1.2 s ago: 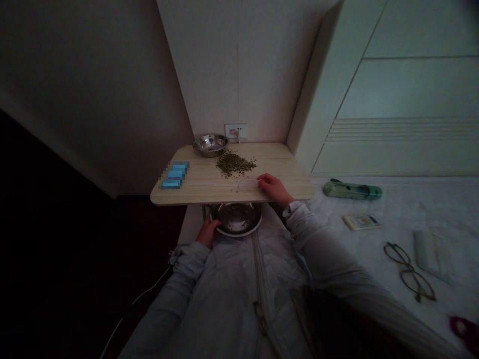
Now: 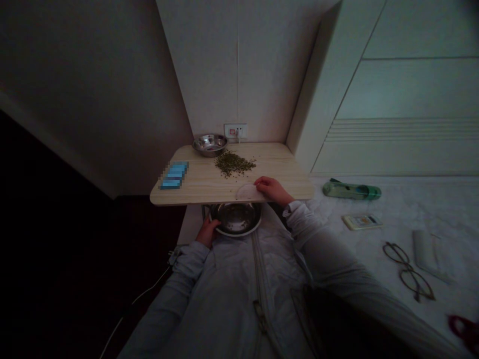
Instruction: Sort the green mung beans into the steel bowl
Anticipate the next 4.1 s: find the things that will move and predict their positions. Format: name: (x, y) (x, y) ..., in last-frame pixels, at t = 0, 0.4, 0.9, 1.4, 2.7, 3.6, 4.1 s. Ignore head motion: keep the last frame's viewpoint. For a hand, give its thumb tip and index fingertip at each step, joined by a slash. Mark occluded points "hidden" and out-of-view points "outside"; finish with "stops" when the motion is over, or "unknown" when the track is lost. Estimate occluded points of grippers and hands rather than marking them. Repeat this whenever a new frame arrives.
clear plastic scraper: (246, 190) (246, 192) (247, 192) (248, 188) (239, 186) (237, 190) (238, 185)
right hand: (259, 188)/(255, 187) (258, 188)/(255, 187) (258, 188)/(254, 187) (259, 186)/(256, 185) (252, 184)/(248, 181) (248, 188)/(244, 184) (247, 188)/(247, 184)

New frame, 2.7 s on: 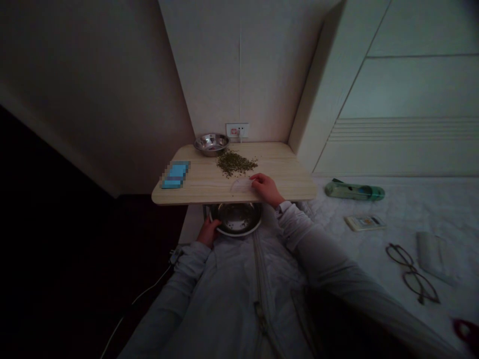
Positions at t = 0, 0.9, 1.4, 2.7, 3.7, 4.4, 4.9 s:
clear plastic scraper: (241, 185) (238, 190) (239, 184) (257, 183) (263, 168) (256, 163) (248, 165)
right hand: (254, 184)/(250, 181) (250, 188)/(246, 184) (249, 188)/(249, 184) (268, 192)/(268, 192) (275, 174)/(272, 172) (265, 169)/(265, 168) (257, 168)/(256, 167)

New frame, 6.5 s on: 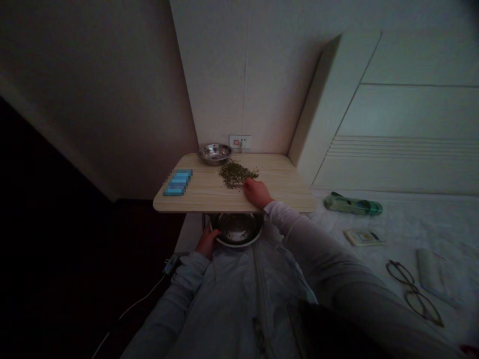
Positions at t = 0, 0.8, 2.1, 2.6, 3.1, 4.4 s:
clear plastic scraper: (237, 182) (241, 182) (234, 189) (253, 185) (234, 187) (245, 190)
right hand: (247, 188)/(244, 187) (250, 187)/(248, 185) (245, 190)/(243, 191) (261, 185)/(262, 183) (243, 190)/(239, 188) (254, 191)/(254, 190)

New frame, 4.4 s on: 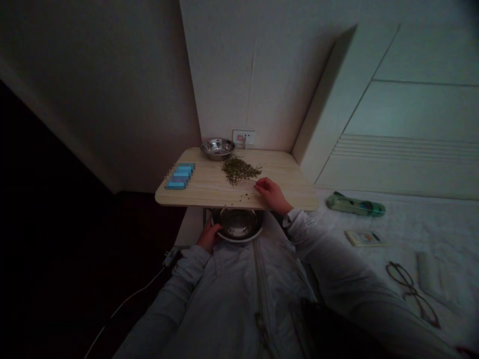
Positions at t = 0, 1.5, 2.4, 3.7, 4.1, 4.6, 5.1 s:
clear plastic scraper: (248, 186) (246, 188) (243, 192) (245, 196) (248, 192) (245, 197) (253, 187)

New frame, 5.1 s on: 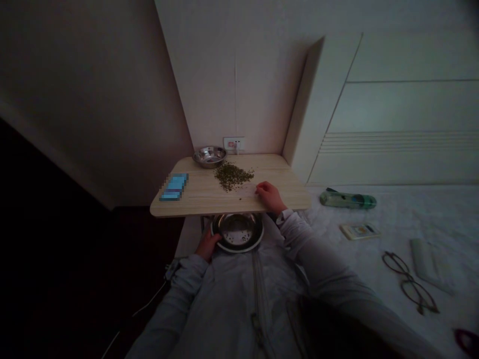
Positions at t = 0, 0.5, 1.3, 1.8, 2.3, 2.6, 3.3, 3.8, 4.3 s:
clear plastic scraper: (247, 191) (246, 194) (247, 195) (246, 198) (246, 196) (246, 197) (244, 199) (242, 200) (241, 202)
right hand: (258, 190)/(257, 190) (257, 190)/(256, 192) (258, 190)/(257, 192) (257, 193)/(255, 195) (257, 192)/(255, 193) (256, 193)/(255, 194) (256, 194)/(254, 196) (253, 197)/(252, 196) (251, 199)/(250, 198)

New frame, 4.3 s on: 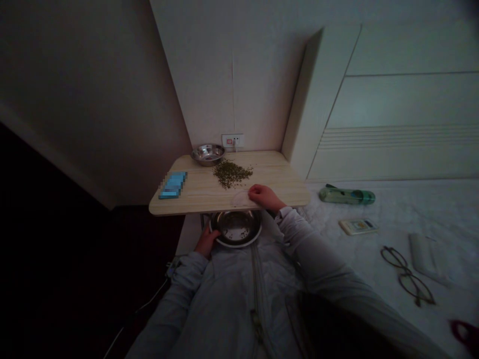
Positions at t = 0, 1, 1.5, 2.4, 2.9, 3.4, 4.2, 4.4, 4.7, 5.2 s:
clear plastic scraper: (239, 199) (240, 201) (240, 200) (245, 188) (250, 175) (238, 177) (235, 184) stops
right hand: (250, 196)/(249, 195) (249, 196)/(249, 197) (249, 197)/(249, 197) (255, 187)/(254, 186) (258, 180)/(258, 176) (248, 181)/(245, 178) (247, 186)/(243, 183) stops

